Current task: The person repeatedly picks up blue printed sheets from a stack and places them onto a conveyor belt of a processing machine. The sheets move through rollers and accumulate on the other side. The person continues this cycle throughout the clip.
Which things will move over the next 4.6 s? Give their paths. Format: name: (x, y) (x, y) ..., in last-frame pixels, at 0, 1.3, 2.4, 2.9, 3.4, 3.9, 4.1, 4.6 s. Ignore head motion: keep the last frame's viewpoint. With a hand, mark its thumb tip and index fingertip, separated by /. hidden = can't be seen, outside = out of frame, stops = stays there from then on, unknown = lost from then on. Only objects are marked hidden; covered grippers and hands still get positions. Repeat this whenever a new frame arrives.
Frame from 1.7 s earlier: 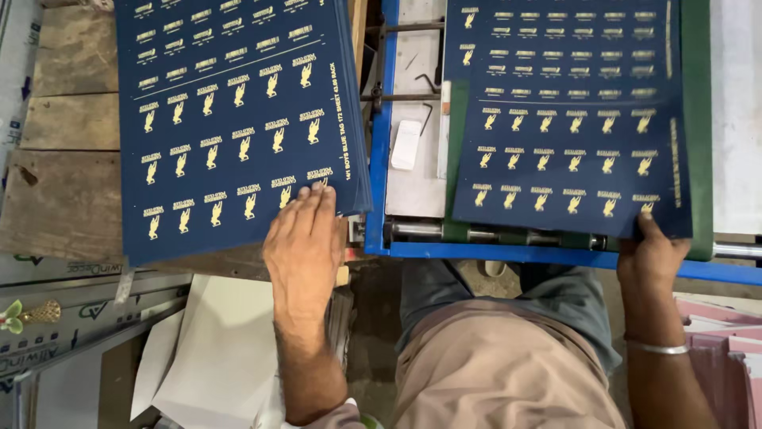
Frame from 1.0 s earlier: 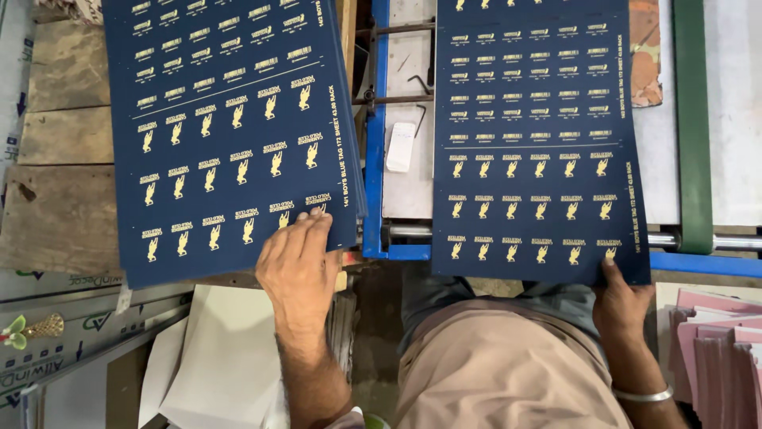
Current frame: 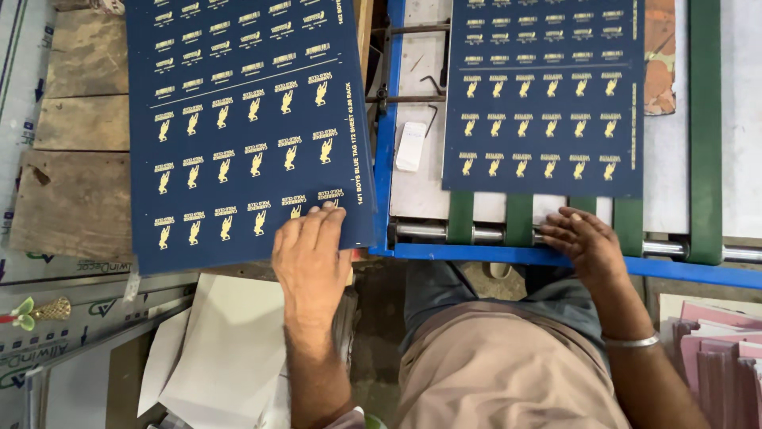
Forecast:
blue sheet with gold print: (242, 101) (573, 106) (555, 114) (558, 77) (562, 40) stops
blue sheet with gold print: hidden (249, 85) (249, 85) (247, 87) (238, 80) (367, 109) (390, 100) (585, 105)
left hand: (343, 238)/(339, 208) (348, 217)/(338, 189) (345, 225)/(349, 206) (346, 236)/(346, 209) (307, 228)/(303, 195) (492, 262)/(489, 224) (462, 268)/(445, 228) (347, 209)/(338, 184)
right hand: (576, 216)/(563, 211) (646, 215)/(661, 202) (623, 227)/(639, 219) (626, 178)/(634, 167) (575, 195)/(565, 188) (496, 242)/(474, 223) (528, 209)/(522, 199) (655, 218)/(669, 206)

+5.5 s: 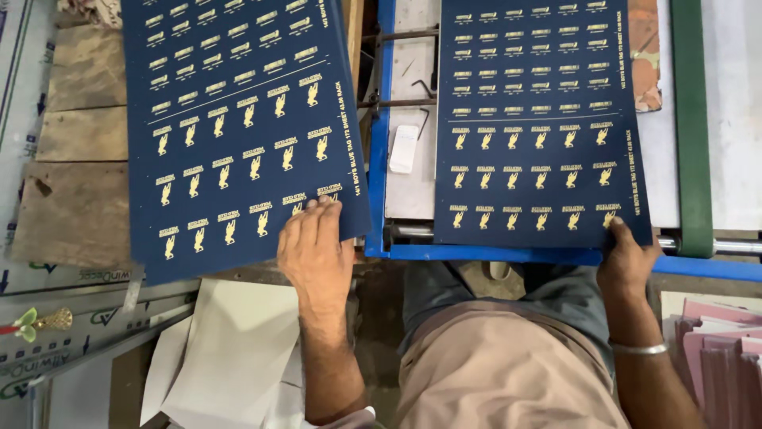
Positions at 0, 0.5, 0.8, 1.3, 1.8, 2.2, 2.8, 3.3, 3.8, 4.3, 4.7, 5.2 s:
blue sheet with gold print: (536, 116) (567, 35) (567, 35) (567, 35) (567, 35) (567, 35) (567, 35) (567, 35) (567, 35) (567, 35) (567, 35) hidden
blue sheet with gold print: (238, 101) (230, 103) (280, 105) (484, 75) (573, 143) (547, 165) (553, 131) outside stops
blue sheet with gold print: hidden hidden (226, 74) (226, 74) (226, 74) (226, 74) (226, 74) (226, 74) (226, 74) (334, 103) (465, 108) (599, 120)
left hand: (345, 224)/(336, 202) (328, 217)/(328, 188) (420, 202)/(417, 183) (356, 186)/(310, 145) (325, 176)/(305, 152) (316, 163)/(307, 155) (328, 175)/(313, 164) (323, 188)/(307, 180) (305, 205)/(294, 186) (420, 250)/(424, 214) (370, 240)/(342, 195) (328, 230)/(320, 193)
right hand: (617, 220)/(627, 208) (583, 215)/(568, 208) (515, 218)/(493, 205) (621, 177)/(638, 142) (664, 248)/(676, 235) (621, 264)/(625, 254) (618, 215)/(621, 206) (596, 215)/(588, 208) (590, 224)/(582, 213) (490, 257)/(470, 222) (579, 204)/(585, 189) (640, 231)/(642, 220)

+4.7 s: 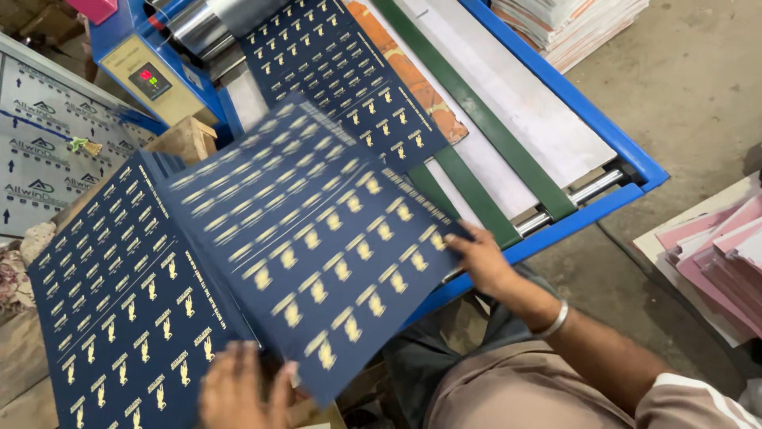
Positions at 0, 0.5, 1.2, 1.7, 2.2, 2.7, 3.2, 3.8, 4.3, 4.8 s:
blue sheet with gold print: (310, 226) (399, 185) (368, 222) (348, 194) (252, 199) (252, 199) (252, 199) (252, 199) (252, 199) hidden
blue sheet with gold print: (119, 286) (119, 286) (119, 286) (119, 286) outside (160, 293) (356, 177) (380, 217) (358, 214) (338, 190)
left hand: (289, 367)/(246, 343) (248, 380)/(223, 354) (248, 372)/(226, 356) (249, 377)/(230, 356) (204, 392)/(193, 375) (373, 327)/(347, 298) (234, 355)/(203, 342) (224, 356)/(208, 347) (246, 367)/(220, 352) (250, 372)/(225, 354)
right hand: (450, 237)/(451, 223) (509, 229)/(508, 220) (514, 249)/(510, 239) (484, 211)/(484, 213) (467, 244)/(459, 243) (375, 278)/(363, 272) (484, 198)/(490, 181) (522, 251)/(520, 242) (505, 245)/(507, 238) (481, 214)/(482, 212)

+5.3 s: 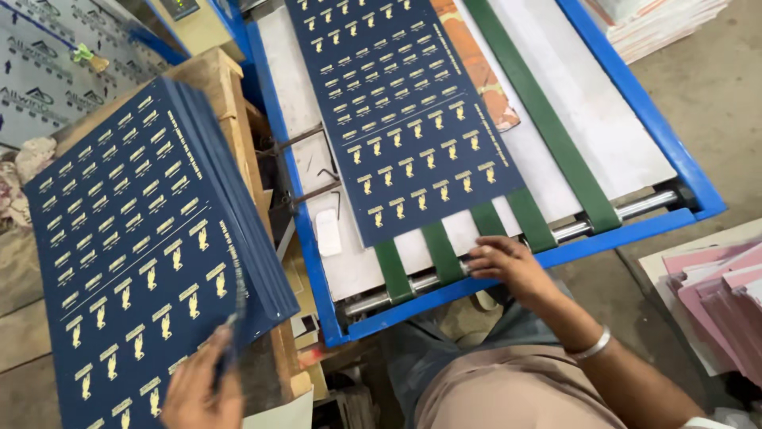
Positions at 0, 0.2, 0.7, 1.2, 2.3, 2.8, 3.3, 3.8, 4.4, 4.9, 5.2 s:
blue sheet with gold print: (133, 253) (143, 270) (298, 225) (440, 167) (407, 185) (397, 138) stops
blue sheet with gold print: hidden hidden (119, 267) (119, 267) (119, 267) (119, 267) (127, 276) (300, 225) (454, 182) (429, 221) (414, 203)
left hand: (230, 369)/(219, 334) (257, 363)/(238, 332) (358, 362)/(323, 327) (255, 356)/(228, 329) (255, 364)/(235, 331) (253, 369)/(235, 333) (221, 362)/(206, 331) (361, 352)/(326, 314) (269, 349)/(241, 321) (260, 342)/(235, 324) (264, 343)/(240, 323)
right hand: (485, 248)/(477, 241) (431, 293)/(415, 276) (446, 258)/(438, 252) (531, 224)/(532, 218) (517, 235)/(520, 223) (500, 229)/(495, 225) (439, 286)/(425, 276) (442, 264)/(437, 259) (541, 253)/(541, 243) (544, 294)/(542, 289) (530, 256)/(529, 247)

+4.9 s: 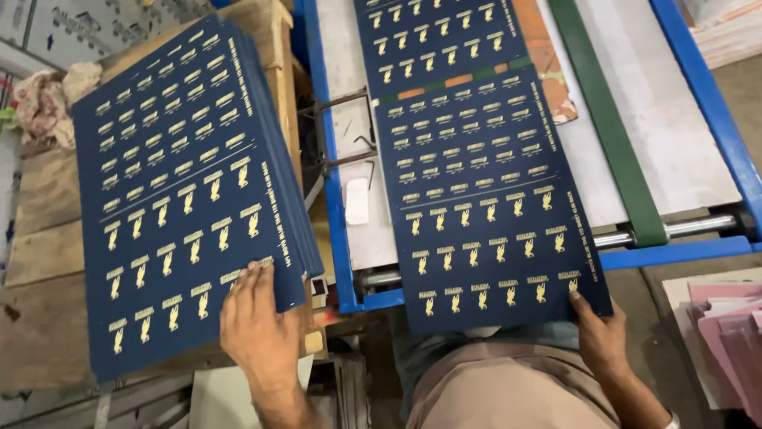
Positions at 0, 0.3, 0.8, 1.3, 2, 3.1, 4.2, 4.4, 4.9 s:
blue sheet with gold print: (482, 197) (475, 172) (463, 133) outside stops
blue sheet with gold print: (179, 193) (179, 193) (179, 193) (129, 202) (290, 203) (458, 188) (476, 83) stops
blue sheet with gold print: hidden hidden hidden hidden (163, 190) (163, 190) (163, 190) (170, 193) (316, 195)
left hand: (288, 286)/(267, 264) (291, 288)/(272, 265) (289, 299)/(272, 268) (228, 302)/(216, 271) (361, 305)/(320, 270) (273, 295)/(262, 265) (262, 318)/(252, 278) (243, 298)/(235, 274) (416, 324)/(390, 284)
right hand: (574, 293)/(572, 289) (569, 253)/(569, 244) (546, 209)/(546, 202) (520, 238)/(509, 232) (483, 232)/(479, 217) (573, 273)/(576, 268) (510, 245)/(500, 237) (486, 253)/(473, 242) (458, 258)/(448, 251)

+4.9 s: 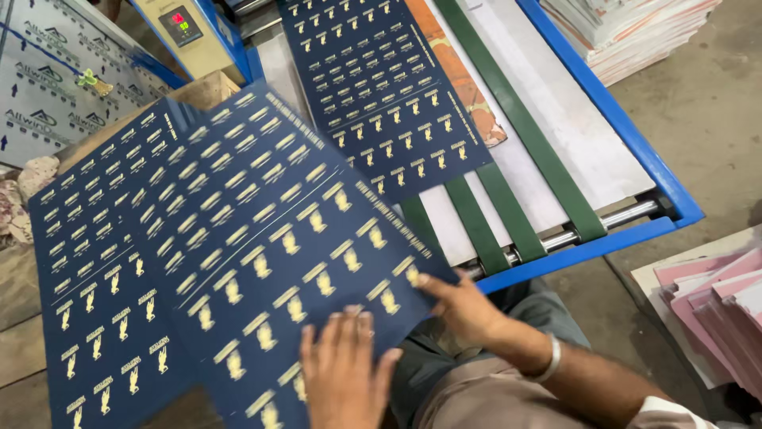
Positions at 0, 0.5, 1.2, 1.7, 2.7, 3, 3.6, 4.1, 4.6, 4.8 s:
blue sheet with gold print: (274, 244) (427, 167) (444, 228) (416, 188) (360, 84) stops
blue sheet with gold print: (95, 274) (95, 274) (95, 274) (95, 274) (95, 274) (127, 254) (316, 227) (439, 186) (423, 204) (411, 183)
left hand: (393, 350)/(362, 316) (259, 344)/(230, 324) (243, 355)/(231, 334) (251, 360)/(244, 339) (240, 363)/(219, 337) (280, 345)/(252, 321) (318, 356)/(283, 328) (260, 350)/(252, 330) (257, 355)/(242, 328) (260, 359)/(244, 332)
right hand: (421, 279)/(413, 274) (522, 223)/(524, 210) (549, 298)/(548, 290) (519, 241)/(524, 230) (476, 257)/(467, 252) (438, 276)/(425, 270) (453, 250)/(447, 244) (539, 249)/(543, 237) (528, 268)/(531, 255) (510, 240)/(515, 224)

